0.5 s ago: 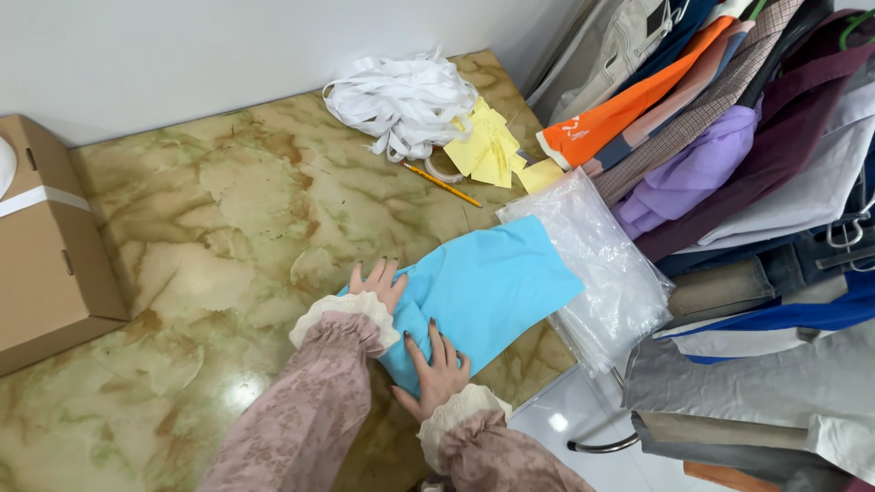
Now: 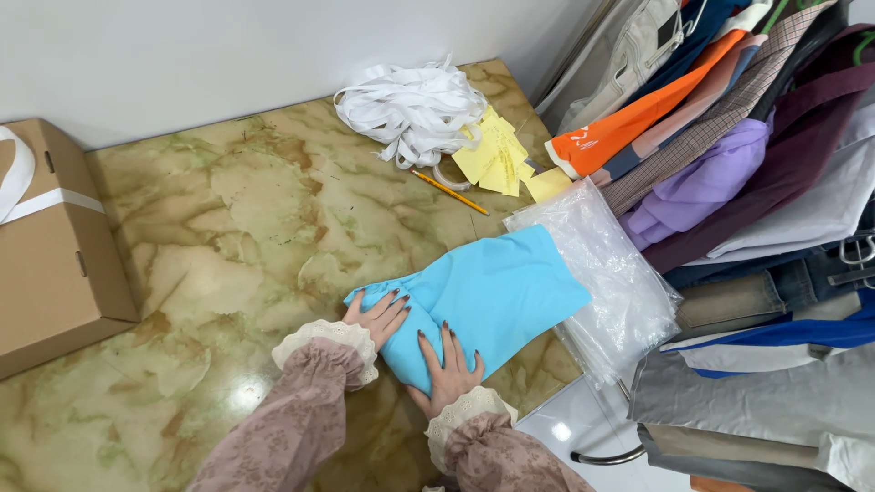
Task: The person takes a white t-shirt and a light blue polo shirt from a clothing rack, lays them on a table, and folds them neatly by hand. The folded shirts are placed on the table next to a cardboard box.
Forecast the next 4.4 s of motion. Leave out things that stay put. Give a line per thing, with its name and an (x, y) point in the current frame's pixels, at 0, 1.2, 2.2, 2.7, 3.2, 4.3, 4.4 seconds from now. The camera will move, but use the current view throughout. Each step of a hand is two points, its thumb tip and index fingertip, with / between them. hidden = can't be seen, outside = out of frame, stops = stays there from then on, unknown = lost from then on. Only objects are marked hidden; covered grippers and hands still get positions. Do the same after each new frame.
light blue polo shirt: (474, 303) (331, 325) (347, 295) (355, 301) (369, 312) (377, 328) (377, 325)
left hand: (387, 336)/(405, 311) (326, 437)/(318, 413) (330, 379)/(322, 324) (319, 336)/(324, 329) (330, 352)/(335, 297) (351, 315)/(350, 297) (352, 310)/(351, 287)
right hand: (406, 388)/(419, 335) (396, 399)/(364, 368) (373, 332)/(357, 318) (383, 374)/(366, 323) (372, 347)/(383, 323) (396, 355)/(388, 302) (394, 348)/(391, 301)

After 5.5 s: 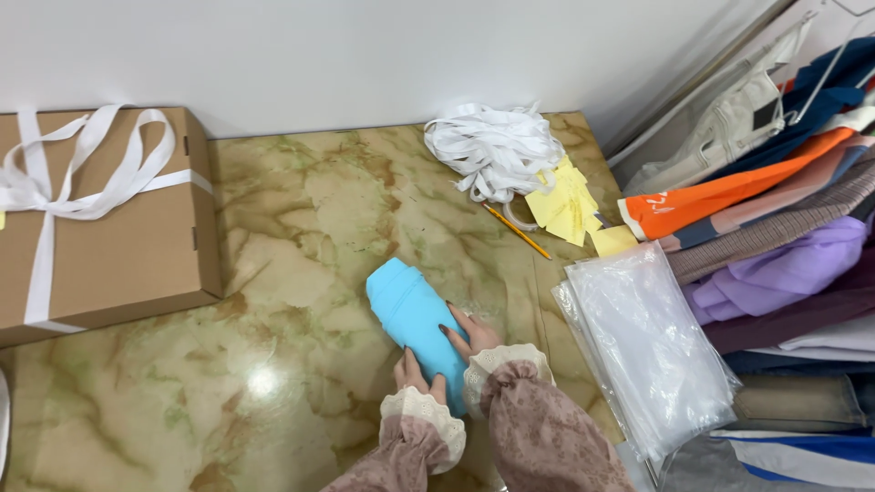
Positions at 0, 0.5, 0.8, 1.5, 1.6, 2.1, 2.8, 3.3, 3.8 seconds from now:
light blue polo shirt: (421, 328) (350, 362) (221, 408) (71, 414) (69, 413) (11, 433) hidden hidden hidden
left hand: (435, 374)/(405, 350) (360, 389)/(330, 382) (229, 433)/(192, 438) (63, 453)/outside (58, 453)/outside (70, 438)/outside (449, 382)/(429, 352) (645, 482)/(630, 441) outside
right hand: (446, 327)/(450, 303) (368, 378)/(379, 342) (246, 427)/(258, 378) (93, 444)/(143, 391) (80, 445)/(134, 393) (154, 414)/(178, 374) (494, 371)/(504, 352) outside outside

